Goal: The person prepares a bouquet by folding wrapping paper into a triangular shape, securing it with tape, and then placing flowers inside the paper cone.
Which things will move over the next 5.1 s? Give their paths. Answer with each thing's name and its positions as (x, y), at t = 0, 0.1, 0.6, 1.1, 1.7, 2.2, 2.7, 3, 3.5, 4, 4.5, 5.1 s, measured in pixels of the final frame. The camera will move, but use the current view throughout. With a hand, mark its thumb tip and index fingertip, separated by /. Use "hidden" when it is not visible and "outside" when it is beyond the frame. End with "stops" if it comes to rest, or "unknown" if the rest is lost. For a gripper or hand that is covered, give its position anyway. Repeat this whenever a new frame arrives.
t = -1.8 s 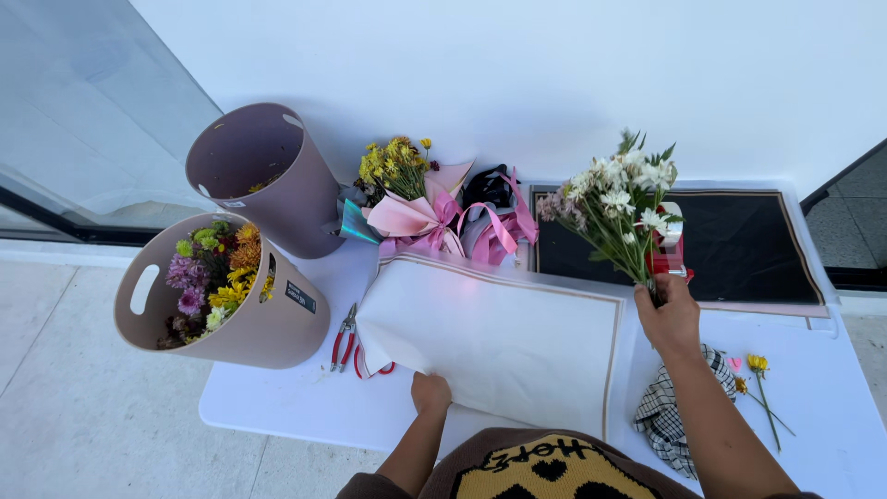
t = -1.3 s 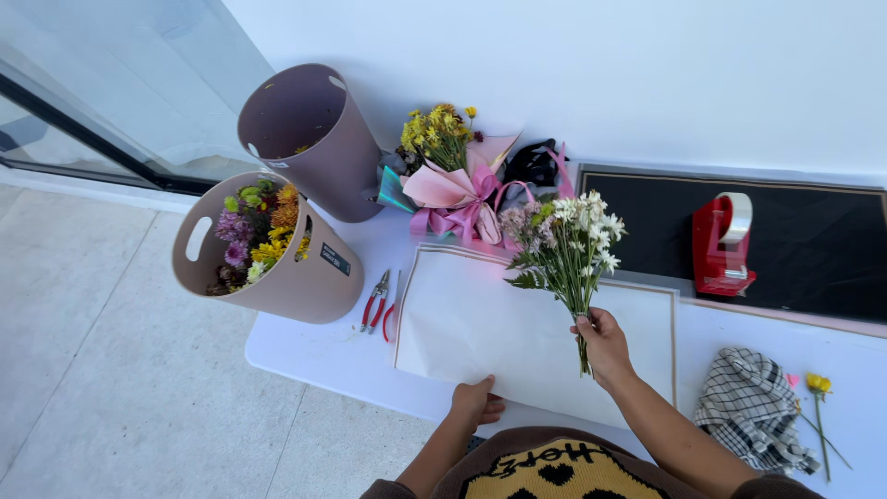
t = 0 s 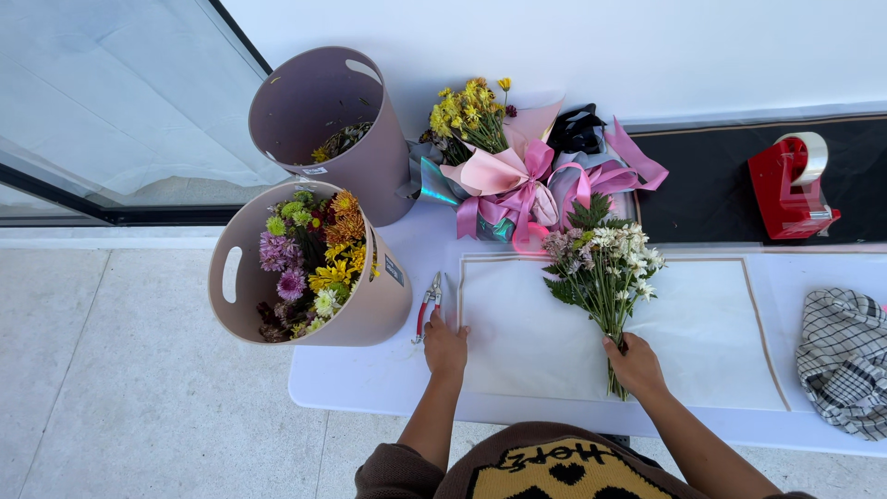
translucent white wrapping paper with gold border: (596, 333) (594, 333) (589, 334) (594, 333) (612, 333) (618, 310) (615, 311) (624, 316) (612, 348) (617, 352) (580, 289) (604, 316)
bunch of white and pale pink flowers: (603, 274) (601, 274) (601, 273) (603, 271) (678, 190) (689, 139) (698, 142) (705, 145) stops
left hand: (462, 327)/(438, 316) (456, 326)/(440, 318) (448, 319)/(446, 317) (488, 340)/(475, 319) (485, 341)/(495, 343) (559, 273)/(530, 263) (554, 302)/(559, 297) (568, 311)/(574, 310) (476, 319)/(450, 317) (474, 306)/(474, 308) (421, 301)/(426, 306) (438, 307)/(442, 310)
right hand: (603, 337)/(623, 338) (601, 337)/(622, 338) (598, 341)/(620, 338) (600, 339)/(615, 336) (671, 273)/(684, 269) (658, 211)/(671, 213) (641, 211)/(659, 210) (600, 345)/(587, 303) (638, 340)/(620, 339) (643, 338)/(630, 332) (651, 352)/(634, 354) (710, 350)/(689, 343)

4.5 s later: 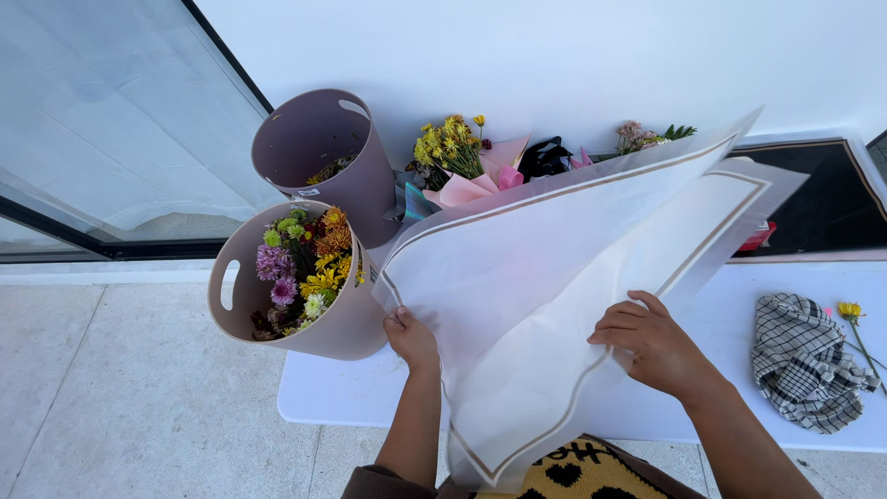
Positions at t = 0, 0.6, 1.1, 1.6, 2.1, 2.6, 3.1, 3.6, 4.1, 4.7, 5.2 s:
translucent white wrapping paper with gold border: (547, 291) (576, 322) (592, 308) (600, 325) (595, 318) (594, 307) (582, 306) (582, 318) (577, 316) (583, 299) (582, 298)
left hand: (404, 309)/(410, 314) (423, 318)/(427, 322) (569, 278)/(572, 239) (555, 294)/(546, 296) (518, 287)/(509, 296) (501, 280)/(494, 290) (490, 293)/(484, 305) (510, 283)/(503, 308) (469, 330)/(456, 332) (569, 338)/(572, 335) (554, 349)/(553, 351)
right hand: (610, 343)/(594, 345) (674, 351)/(655, 345) (656, 362)/(649, 361) (659, 390)/(654, 390) (689, 383)/(673, 374) (686, 374)/(677, 371) (703, 389)/(670, 367) (586, 372)/(590, 336) (583, 370)/(593, 335) (571, 367)/(586, 332) (565, 350)/(587, 325)

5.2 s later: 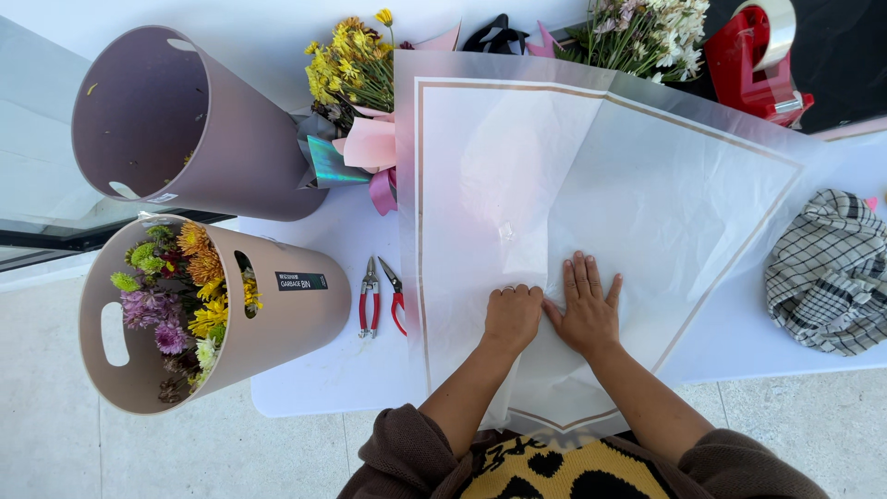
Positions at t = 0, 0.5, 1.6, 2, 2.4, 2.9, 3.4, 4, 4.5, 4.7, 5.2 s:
translucent white wrapping paper with gold border: (557, 236) (553, 238) (556, 223) (550, 222) (529, 229) (529, 237) (547, 257) (549, 256) (557, 257) stops
left hand: (529, 305)/(529, 307) (535, 307)/(532, 310) (534, 281)/(534, 282) (534, 260)/(528, 263) (472, 248)/(472, 247) (476, 279)/(475, 273) (512, 331)/(502, 292) (511, 336)/(501, 299) (514, 336)/(503, 298) (522, 340)/(513, 302) (565, 343)/(556, 312)
right hand: (543, 300)/(567, 264) (545, 299)/(565, 260) (542, 291)/(587, 252) (534, 295)/(588, 252) (546, 299)/(593, 246) (573, 301)/(601, 237) (609, 301)/(608, 244) (513, 340)/(505, 305) (591, 321)/(598, 287) (594, 330)/(601, 295) (600, 405)/(581, 343)

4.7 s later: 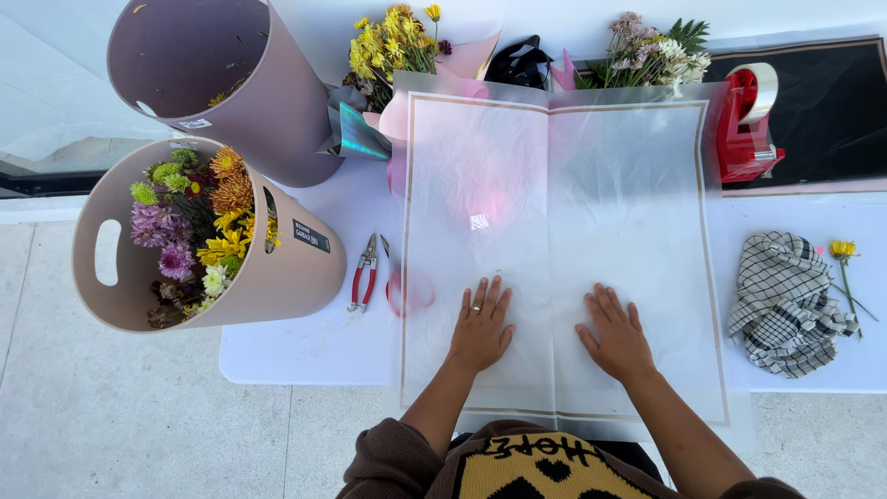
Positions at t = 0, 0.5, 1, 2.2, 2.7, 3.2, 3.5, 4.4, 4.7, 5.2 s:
translucent white wrapping paper with gold border: (552, 252) (555, 250) (548, 248) (569, 242) (566, 203) (535, 214) (544, 215) (553, 234) (554, 241) (537, 237)
left hand: (512, 326)/(508, 291) (552, 334)/(546, 307) (547, 332)/(543, 308) (499, 335)/(505, 322) (425, 266)/(357, 258) (382, 297)/(387, 316) (371, 297)/(380, 318) (388, 310)/(389, 307) (389, 305)/(389, 300) (495, 325)/(487, 305)
right hand: (578, 327)/(588, 298) (576, 397)/(565, 338) (574, 372)/(562, 351) (665, 283)/(653, 287) (646, 214)/(649, 213) (636, 233)/(631, 232) (606, 298)/(612, 285) (725, 305)/(727, 307) (737, 305)/(738, 303) (723, 294)/(738, 286)

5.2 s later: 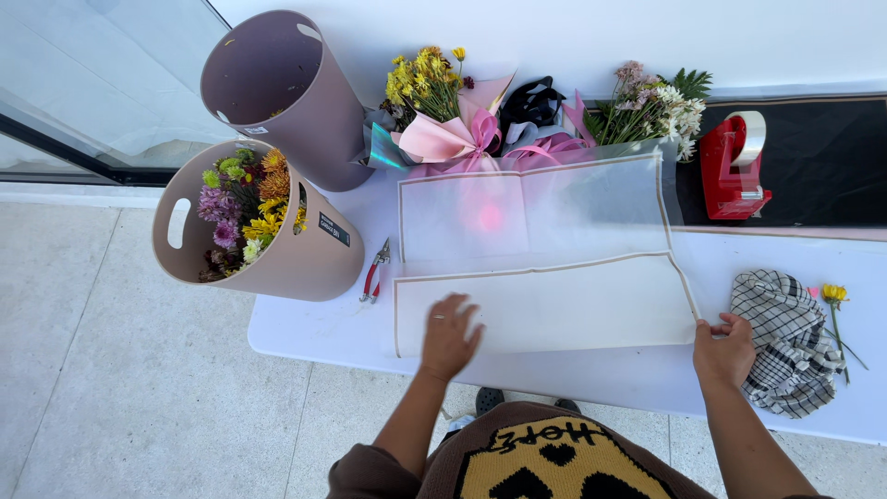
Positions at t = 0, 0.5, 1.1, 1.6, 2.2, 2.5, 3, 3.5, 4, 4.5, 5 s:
translucent white wrapping paper with gold border: (535, 255) (539, 265) (557, 262) (565, 257) (560, 257) (559, 256) (576, 265) stops
left hand: (482, 325)/(477, 306) (533, 359)/(542, 335) (553, 356)/(555, 325) (554, 363)/(564, 320) (505, 343)/(511, 342) (549, 341)/(543, 352) (467, 252)/(451, 236) (476, 233)/(465, 239) (466, 228)/(459, 238) (440, 252)/(433, 264) (433, 258)/(425, 267)
right hand: (704, 323)/(721, 318) (567, 365)/(562, 337) (573, 370)/(579, 338) (569, 366)/(575, 332) (548, 364)/(562, 349) (561, 370)/(565, 375) (573, 353)/(572, 367) (577, 356)/(584, 354) (571, 371)/(583, 353) (573, 371)/(583, 355) (582, 358)/(586, 353)

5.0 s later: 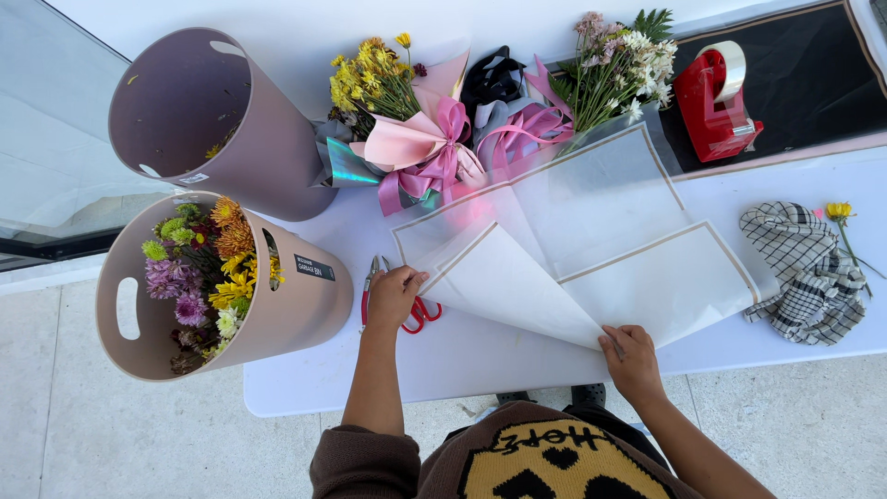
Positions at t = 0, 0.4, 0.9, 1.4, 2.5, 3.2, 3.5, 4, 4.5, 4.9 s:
translucent white wrapping paper with gold border: (582, 243) (578, 238) (582, 240) (584, 240) (593, 238) (591, 239) (593, 239) (595, 240) (579, 253) (560, 247)
left hand: (427, 273)/(420, 283) (430, 266)/(420, 278) (435, 244)/(425, 243) (553, 337)/(567, 309) (577, 330)/(582, 295) (587, 349)/(589, 311) (588, 348)/(588, 308) (543, 309)/(536, 274) (605, 374)/(607, 334) (606, 364)/(608, 338)
right hand: (605, 337)/(606, 330) (604, 326)/(608, 331) (600, 324)/(605, 331) (601, 323)/(606, 331) (611, 324)/(614, 325) (619, 327)/(620, 318) (584, 352)/(590, 328) (580, 363)/(588, 329) (653, 347)/(691, 352) (629, 350)/(633, 355)

